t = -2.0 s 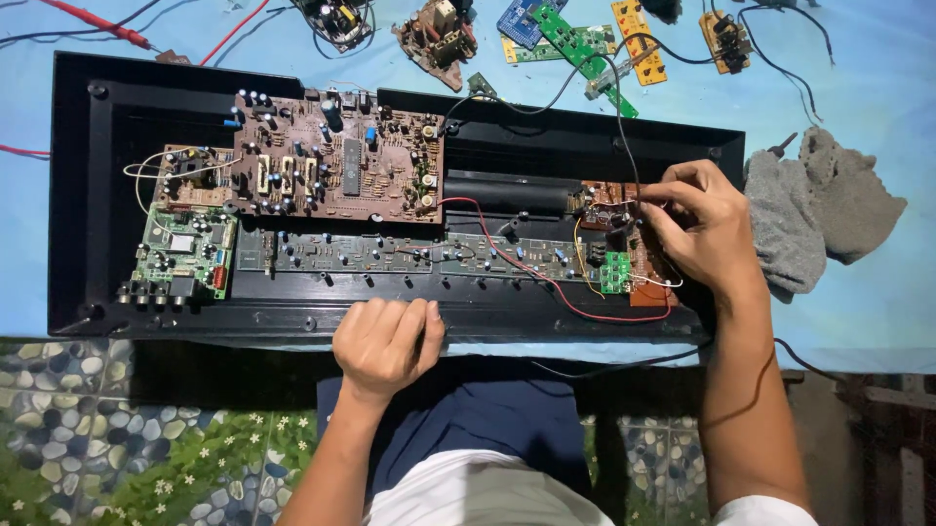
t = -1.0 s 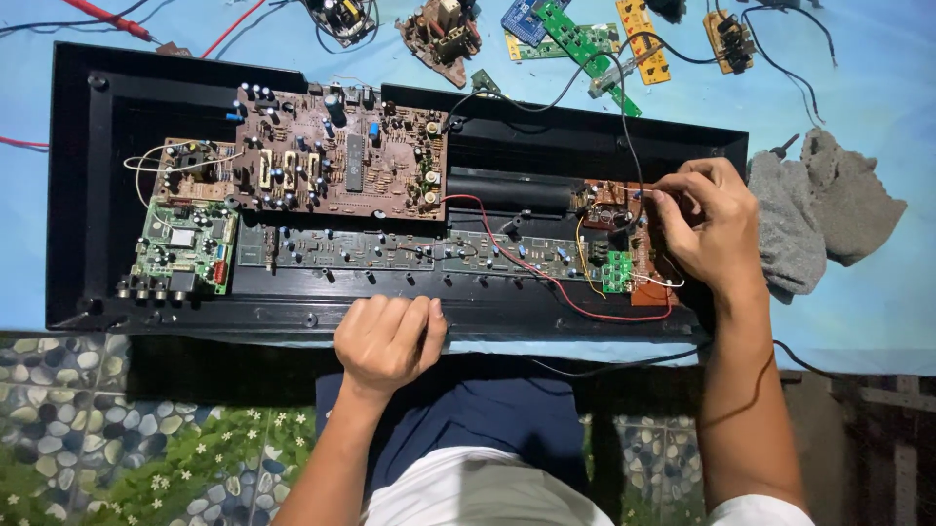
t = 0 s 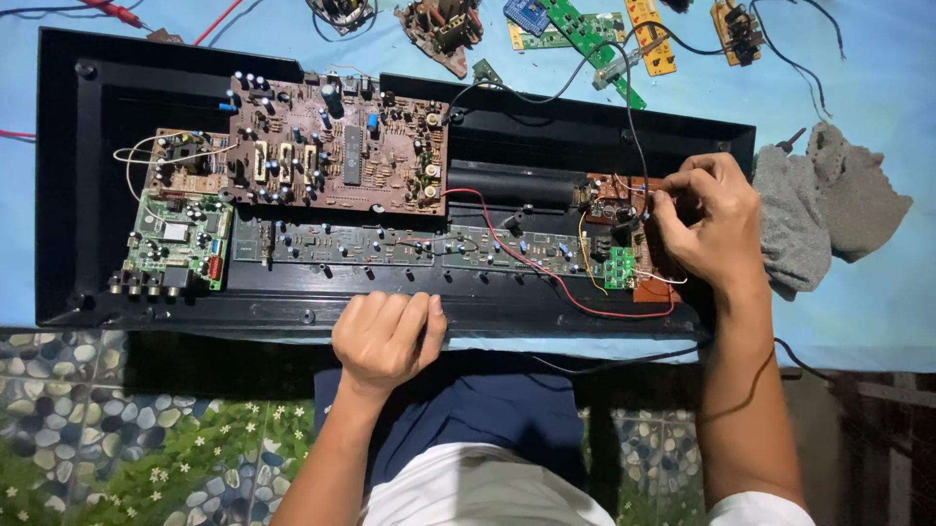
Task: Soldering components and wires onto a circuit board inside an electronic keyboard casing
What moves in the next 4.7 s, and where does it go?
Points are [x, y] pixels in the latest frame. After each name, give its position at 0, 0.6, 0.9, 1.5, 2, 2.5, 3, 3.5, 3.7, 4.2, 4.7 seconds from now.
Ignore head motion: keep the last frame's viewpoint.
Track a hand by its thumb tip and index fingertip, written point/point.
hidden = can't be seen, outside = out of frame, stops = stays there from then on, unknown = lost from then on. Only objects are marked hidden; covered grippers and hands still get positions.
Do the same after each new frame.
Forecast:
right hand: [660, 192]/[664, 193] [649, 193]/[653, 178] [653, 190]/[656, 188] [649, 200]/[652, 197] [647, 201]/[651, 197] [648, 214]/[649, 199] [649, 219]/[648, 202] [649, 215]/[649, 200] [648, 214]/[650, 198] stops

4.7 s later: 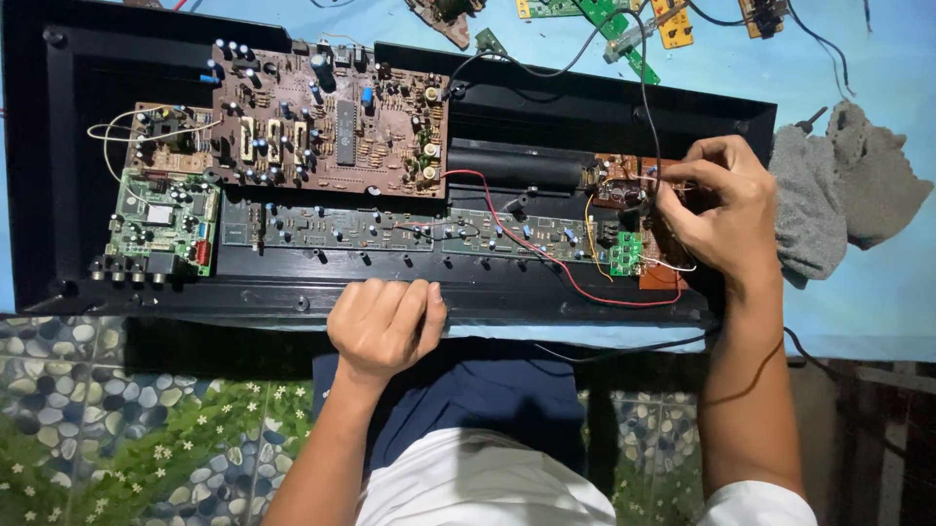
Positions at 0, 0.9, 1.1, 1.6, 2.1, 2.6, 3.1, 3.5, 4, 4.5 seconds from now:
thin yellow wire: [589, 238] [589, 238] [583, 219] [587, 213] [585, 209] [586, 207] [595, 204] [604, 203] [609, 203] [611, 203]
right hand: [665, 188]/[668, 169] [584, 239]/[599, 226] [587, 231]/[602, 222] [590, 223]/[597, 228] [586, 217]/[598, 222] [587, 214]/[597, 221] [600, 213]/[602, 220] [612, 211]/[611, 220] [618, 210]/[616, 217] [620, 210]/[618, 217]

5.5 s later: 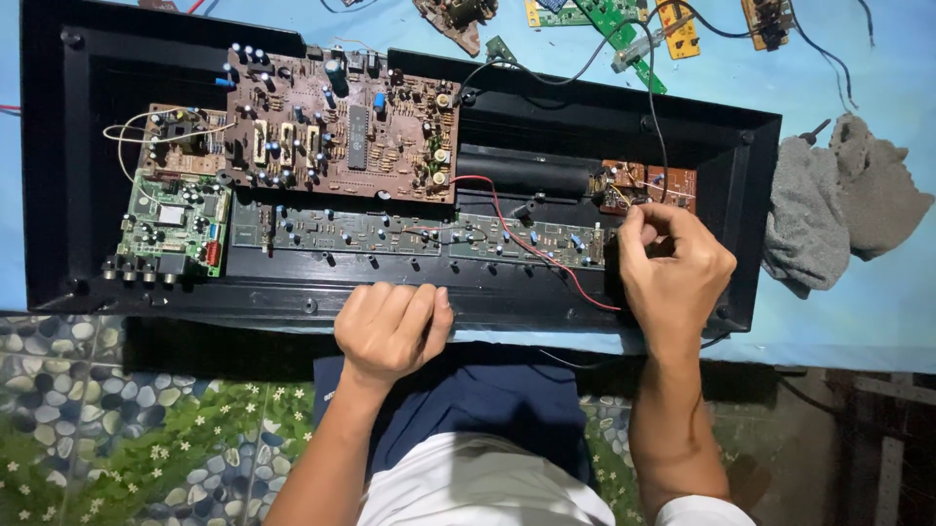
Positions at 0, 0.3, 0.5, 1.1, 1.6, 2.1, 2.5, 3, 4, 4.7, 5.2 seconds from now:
thin yellow wire: [630, 206] [630, 205] [631, 206] [632, 232] [633, 222] [629, 222] [626, 222] [625, 227] [710, 240] [690, 242] [687, 242]
left hand: [441, 283]/[430, 291] [441, 283]/[431, 291] [442, 283]/[431, 291] [439, 283]/[432, 291] [440, 284]/[433, 291] [441, 283]/[431, 289] [440, 283]/[430, 289] [440, 284]/[430, 290] [517, 312]/[517, 284] [611, 327]/[611, 259] [603, 318]/[613, 261]
right hand: [636, 211]/[634, 217] [629, 207]/[634, 207] [631, 211]/[638, 208] [628, 243]/[642, 244] [634, 232]/[640, 237] [636, 234]/[636, 239] [637, 236]/[635, 238] [635, 241]/[632, 244] [708, 252]/[716, 248] [694, 256]/[700, 254] [690, 255]/[697, 253]

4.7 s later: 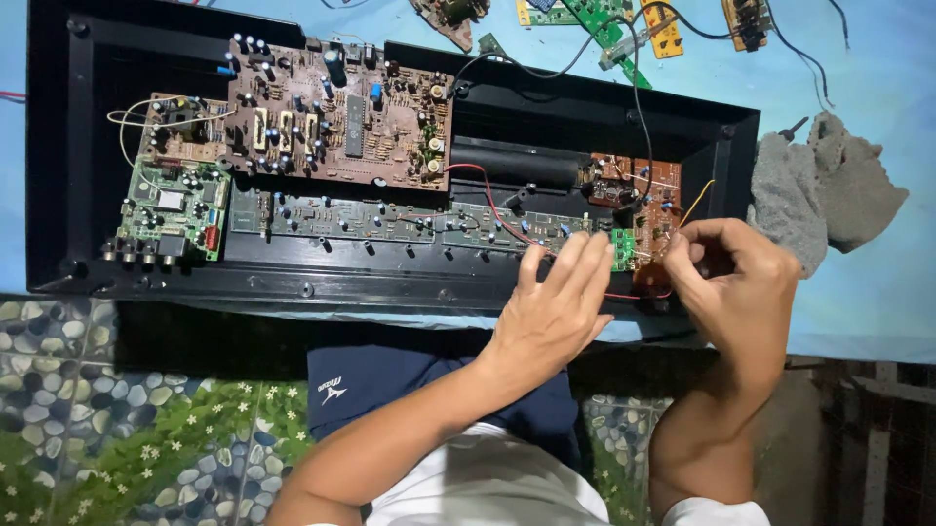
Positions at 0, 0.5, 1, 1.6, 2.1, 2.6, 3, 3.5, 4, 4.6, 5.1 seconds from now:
thin yellow wire: [680, 228] [677, 228] [673, 230] [670, 229] [662, 235] [658, 239] [665, 235] [661, 232] [622, 219] [602, 201] [610, 191]
left hand: [604, 313]/[603, 244] [597, 305]/[605, 246] [588, 293]/[596, 252] [591, 321]/[580, 271] [505, 275]/[508, 252] [499, 277]/[506, 254] [499, 275]/[504, 255] [502, 275]/[506, 254] [520, 268]/[524, 253] [510, 265]/[516, 254] [511, 268]/[517, 254]
right hand: [683, 242]/[689, 240] [679, 240]/[686, 238] [674, 246]/[680, 243] [668, 244]/[672, 243] [663, 249]/[666, 249] [659, 257]/[664, 253] [664, 253]/[668, 251] [660, 245]/[665, 244] [627, 227]/[629, 232] [608, 210]/[613, 218] [612, 198]/[618, 206]

